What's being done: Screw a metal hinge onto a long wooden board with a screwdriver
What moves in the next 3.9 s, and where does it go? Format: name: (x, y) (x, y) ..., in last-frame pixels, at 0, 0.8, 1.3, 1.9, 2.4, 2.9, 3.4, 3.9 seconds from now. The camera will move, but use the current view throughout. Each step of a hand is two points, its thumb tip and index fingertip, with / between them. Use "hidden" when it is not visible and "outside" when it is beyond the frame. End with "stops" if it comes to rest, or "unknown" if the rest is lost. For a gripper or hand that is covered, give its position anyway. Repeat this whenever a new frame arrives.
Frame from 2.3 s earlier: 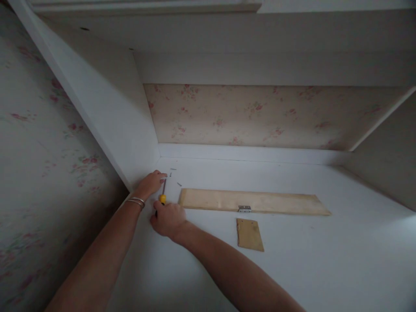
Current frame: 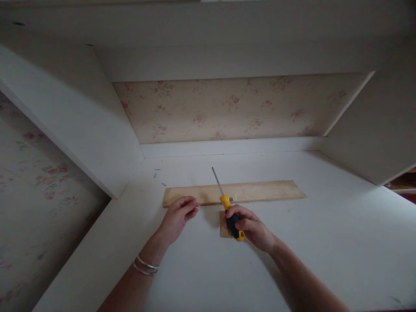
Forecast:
yellow and black screwdriver: (228, 207) (226, 223) (226, 224) (227, 224) (241, 227) (265, 238) (272, 227) hidden
small metal screw: hidden (195, 190) (192, 188) (193, 186) (216, 175) (243, 176) (250, 167) hidden
right hand: (236, 228)/(229, 219) (224, 231)/(220, 233) (224, 233)/(220, 236) (225, 232)/(219, 232) (248, 238)/(235, 237) (285, 264)/(261, 251) (284, 250)/(263, 234) unknown

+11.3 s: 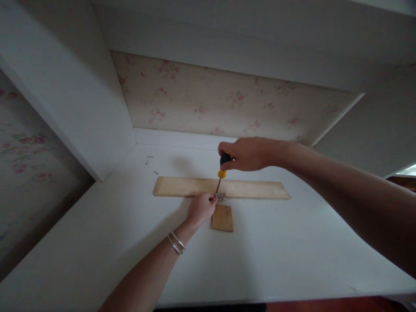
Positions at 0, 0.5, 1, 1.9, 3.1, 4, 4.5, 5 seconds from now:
right hand: (220, 168)/(221, 156) (220, 169)/(221, 156) (220, 166)/(226, 155) (221, 164)/(233, 157) (221, 161)/(230, 153) (221, 163)/(229, 154) (224, 164)/(225, 154) (218, 162)/(222, 151)

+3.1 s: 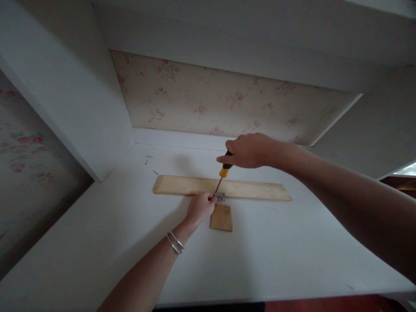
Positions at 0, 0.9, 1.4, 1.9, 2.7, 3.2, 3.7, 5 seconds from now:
right hand: (220, 162)/(229, 154) (220, 163)/(228, 154) (223, 165)/(224, 155) (217, 162)/(221, 151) (221, 163)/(230, 156) (222, 167)/(218, 154) (218, 161)/(226, 153) (219, 163)/(222, 153)

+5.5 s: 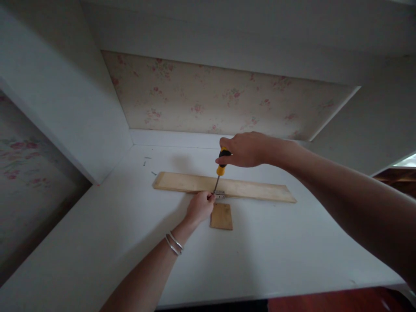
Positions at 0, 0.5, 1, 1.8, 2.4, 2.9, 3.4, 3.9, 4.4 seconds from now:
left hand: (214, 196)/(213, 202) (214, 196)/(211, 205) (201, 199)/(203, 178) (223, 199)/(217, 184) (222, 199)/(218, 190) (222, 200)/(219, 191) (221, 200)/(218, 192) stops
right hand: (218, 162)/(224, 152) (218, 163)/(222, 153) (223, 164)/(220, 157) (219, 172)/(222, 161) (222, 171)/(223, 161) (222, 171)/(223, 156) (223, 169)/(227, 157) (223, 173)/(219, 156) (219, 170)/(227, 157)

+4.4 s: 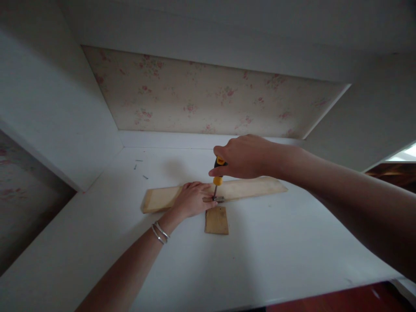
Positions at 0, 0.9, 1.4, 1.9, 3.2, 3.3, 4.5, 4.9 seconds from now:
yellow and black screwdriver: (218, 178) (215, 177) (215, 176) (216, 177) (223, 171) (224, 173) (218, 172) (218, 173)
right hand: (212, 174)/(221, 160) (205, 177)/(220, 162) (208, 176)/(218, 162) (213, 176)/(216, 162) (226, 169)/(219, 167) (227, 170)/(220, 168) (210, 173)/(218, 159) (217, 173)/(214, 162)

